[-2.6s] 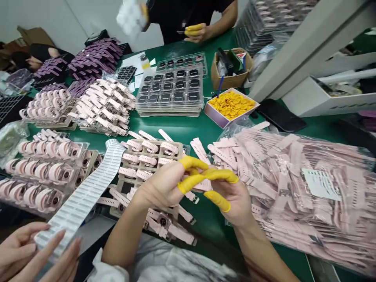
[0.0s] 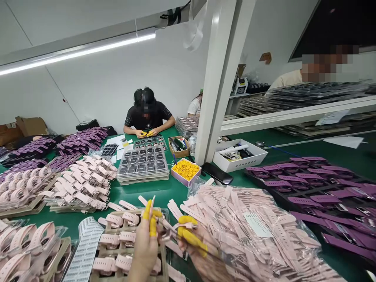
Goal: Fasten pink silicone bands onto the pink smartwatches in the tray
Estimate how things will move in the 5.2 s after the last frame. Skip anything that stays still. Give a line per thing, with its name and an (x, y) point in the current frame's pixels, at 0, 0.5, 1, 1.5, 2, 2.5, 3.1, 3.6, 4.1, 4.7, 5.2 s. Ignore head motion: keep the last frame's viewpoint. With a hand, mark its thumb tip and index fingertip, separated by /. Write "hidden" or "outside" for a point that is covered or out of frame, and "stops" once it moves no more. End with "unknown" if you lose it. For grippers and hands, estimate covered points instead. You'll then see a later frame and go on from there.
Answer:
pink smartwatch with band: (170, 231) (181, 240) (180, 243) (187, 244) (186, 243) (164, 236) (163, 236) (163, 237) (185, 234) (178, 238) (177, 240)
left hand: (155, 220)/(157, 206) (164, 239)/(174, 221) (169, 234)/(177, 217) (176, 236)/(179, 223) (175, 241)/(180, 235) (154, 216)/(159, 211) (148, 211)/(152, 209) (152, 214)/(157, 211) (177, 240)/(179, 221) (169, 229)/(169, 220) (169, 228)/(167, 239)

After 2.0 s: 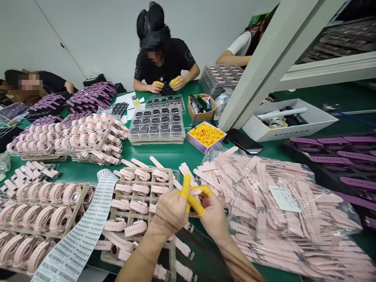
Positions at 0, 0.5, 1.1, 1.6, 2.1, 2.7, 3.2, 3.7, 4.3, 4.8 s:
pink smartwatch with band: (193, 201) (174, 192) (174, 192) (174, 193) (196, 193) (188, 196) (188, 197) (190, 198) (191, 204) (192, 205)
left hand: (184, 200)/(190, 195) (165, 178)/(171, 174) (159, 174)/(163, 172) (164, 176)/(168, 173) (188, 201)/(192, 185) (181, 192)/(182, 184) (181, 191)/(178, 199) (185, 195)/(184, 200) (188, 198)/(185, 202) (194, 202)/(185, 205)

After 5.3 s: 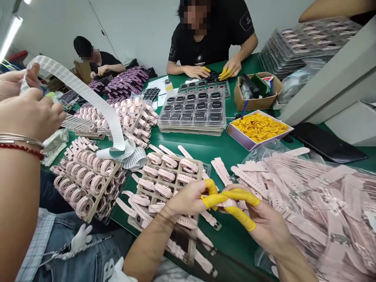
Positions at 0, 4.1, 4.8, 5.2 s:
pink smartwatch with band: (226, 202) (180, 242) stops
pink smartwatch with band: hidden (240, 243) (247, 207) (226, 194)
left hand: (229, 201)/(213, 202) (206, 231)/(219, 225) (204, 179)/(199, 162) (208, 190)/(218, 183)
right hand: (225, 209)/(224, 195) (306, 272)/(278, 233) (303, 199)/(280, 180) (235, 196)/(223, 179)

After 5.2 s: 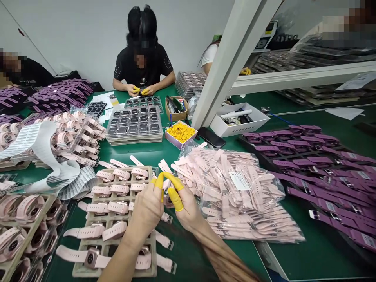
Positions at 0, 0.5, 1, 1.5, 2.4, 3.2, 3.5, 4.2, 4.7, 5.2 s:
pink smartwatch with band: (167, 190) (169, 192) (167, 191) (164, 191) (152, 192) (169, 186) (169, 188) (159, 192) (165, 196) (163, 196)
left hand: (157, 192)/(163, 184) (157, 192)/(165, 181) (161, 199)/(168, 191) (157, 189)/(163, 182) (136, 174)/(135, 177) (169, 201)/(170, 178) (162, 195)/(160, 177) (150, 191)/(154, 199) (163, 196)/(160, 200) (162, 197)/(159, 202)
right hand: (171, 190)/(163, 179) (166, 189)/(166, 182) (163, 190)/(163, 184) (163, 193)/(160, 185) (157, 200)/(156, 189) (169, 189)/(167, 189) (172, 190)/(170, 179) (162, 199)/(161, 190) (162, 205)/(159, 192) (161, 204)/(157, 192)

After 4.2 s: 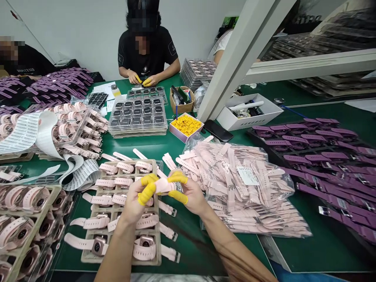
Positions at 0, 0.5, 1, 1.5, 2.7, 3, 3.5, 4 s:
pink smartwatch with band: (164, 186) (171, 190) (169, 190) (168, 190) (171, 192) stops
left hand: (156, 185)/(160, 194) (169, 190)/(166, 194) (168, 191)/(164, 196) (161, 190)/(160, 196) (161, 186)/(160, 182) (175, 198)/(161, 185) (172, 193)/(161, 185) (169, 189)/(162, 182)
right hand: (168, 193)/(166, 184) (168, 199)/(164, 186) (166, 198)/(162, 187) (167, 196)/(164, 186) (177, 197)/(171, 186) (174, 205)/(169, 191) (170, 203)/(165, 192) (174, 198)/(171, 186)

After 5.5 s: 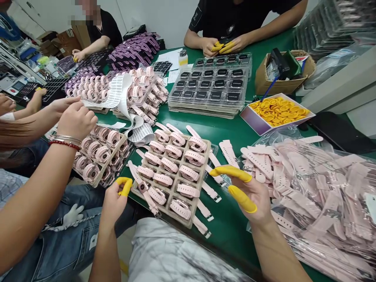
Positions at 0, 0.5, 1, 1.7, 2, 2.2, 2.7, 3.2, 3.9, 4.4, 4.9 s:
pink smartwatch with band: (143, 186) (136, 192) (195, 168) (223, 172) (218, 169) (218, 169) (220, 169) (223, 176) (204, 162) stops
left hand: (135, 187)/(138, 183) (130, 186)/(127, 182) (196, 148)/(190, 145) (204, 165)/(224, 155) (208, 162)/(223, 150) (211, 161)/(225, 151) (209, 162)/(220, 158) (215, 164)/(226, 161) (201, 142)/(208, 140) (196, 140)/(202, 139) (205, 145)/(210, 143)

